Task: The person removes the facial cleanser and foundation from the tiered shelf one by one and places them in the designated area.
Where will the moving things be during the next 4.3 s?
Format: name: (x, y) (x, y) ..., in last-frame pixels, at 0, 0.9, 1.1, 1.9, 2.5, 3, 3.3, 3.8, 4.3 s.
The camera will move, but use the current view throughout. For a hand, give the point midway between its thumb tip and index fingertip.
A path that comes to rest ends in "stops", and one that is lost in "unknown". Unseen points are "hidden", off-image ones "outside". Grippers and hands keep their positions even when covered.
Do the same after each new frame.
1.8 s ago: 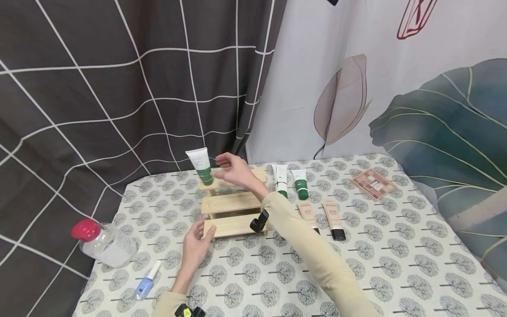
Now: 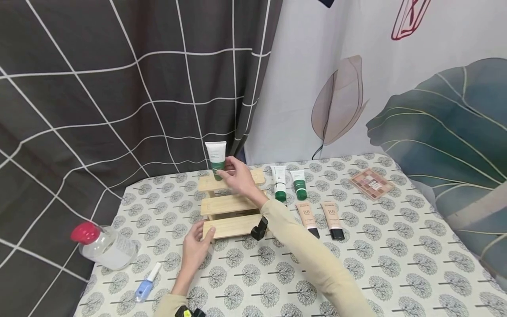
white and green facial cleanser tube: (217, 158) (256, 147) (262, 146) (293, 151) (308, 161) (317, 170) (319, 173) (317, 179) (319, 182)
right hand: (221, 167) (258, 156) (265, 155) (296, 161) (313, 170) (323, 176) (325, 178) (324, 185) (327, 185)

